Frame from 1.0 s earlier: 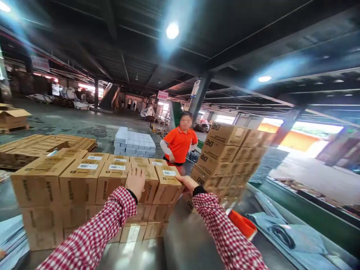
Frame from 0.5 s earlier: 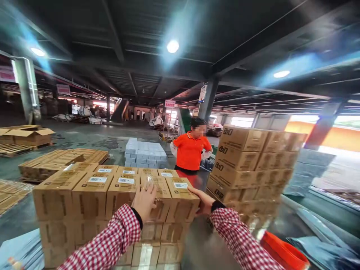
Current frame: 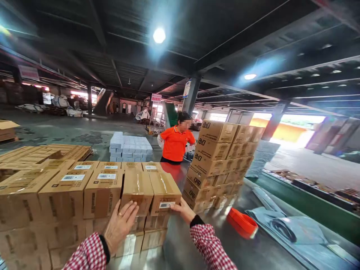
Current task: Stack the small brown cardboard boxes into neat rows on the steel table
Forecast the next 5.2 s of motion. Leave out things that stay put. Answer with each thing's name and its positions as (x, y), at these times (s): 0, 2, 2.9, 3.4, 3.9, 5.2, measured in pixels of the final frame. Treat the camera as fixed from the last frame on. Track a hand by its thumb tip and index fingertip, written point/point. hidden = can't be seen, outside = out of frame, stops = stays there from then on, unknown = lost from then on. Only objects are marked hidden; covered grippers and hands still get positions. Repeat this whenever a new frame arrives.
small brown cardboard box: (103, 191) (103, 191) (103, 191) (103, 191) (94, 192) (92, 190)
small brown cardboard box: (137, 191) (146, 208) (136, 191) stops
left hand: (132, 214)/(138, 205) (118, 221)/(130, 185) (122, 197)/(129, 191) (95, 211)/(96, 206) (84, 206)/(97, 205) (46, 221)/(46, 217)
right hand: (172, 202)/(170, 194) (153, 236)/(144, 218) (130, 207)/(133, 216) (103, 203)/(112, 174) (100, 213)/(103, 170) (73, 220)/(62, 187)

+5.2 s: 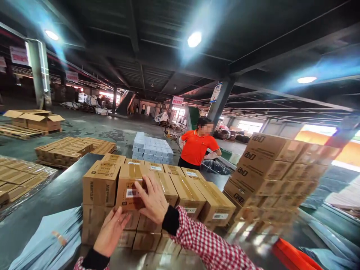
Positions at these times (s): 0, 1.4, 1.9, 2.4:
small brown cardboard box: (101, 182) (67, 187) (92, 177) (102, 182)
right hand: (138, 211)/(133, 181) (83, 212)/(83, 170) (91, 182)/(94, 169) (142, 245)/(134, 231)

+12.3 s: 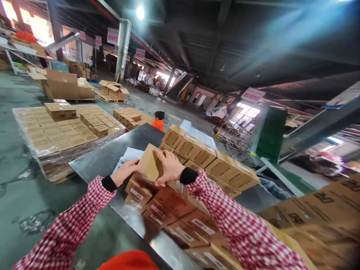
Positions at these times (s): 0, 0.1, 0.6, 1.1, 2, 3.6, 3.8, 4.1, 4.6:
small brown cardboard box: (151, 164) (154, 153) (152, 169) (149, 172) stops
small brown cardboard box: (177, 186) (177, 186) (177, 186) (182, 189) (195, 194) (186, 197) stops
small brown cardboard box: hidden hidden (253, 236) (253, 236) (253, 236) (287, 250) (261, 251) (253, 248) (252, 243)
left hand: (144, 167)/(147, 161) (142, 162)/(145, 153) (145, 163)/(147, 157) (147, 181)/(145, 181) (165, 206)/(160, 203) outside/(260, 269) outside (240, 265)/outside outside
right hand: (158, 185)/(157, 149) (155, 176)/(150, 152) (157, 180)/(156, 166) (176, 190)/(177, 167) (170, 210)/(168, 177) outside outside outside outside/(296, 251)

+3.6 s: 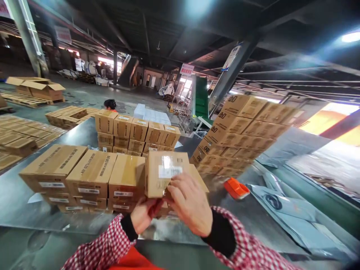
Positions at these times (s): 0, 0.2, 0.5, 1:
small brown cardboard box: (167, 174) (163, 183) (160, 184) (159, 181)
small brown cardboard box: (197, 180) (197, 180) (197, 180) (190, 184)
left hand: (161, 198)/(158, 197) (161, 209)/(159, 210) (154, 201)/(157, 211) (179, 198)/(182, 203)
right hand: (165, 191)/(165, 190) (161, 208)/(159, 211) (169, 210)/(163, 208) (196, 173)/(190, 170)

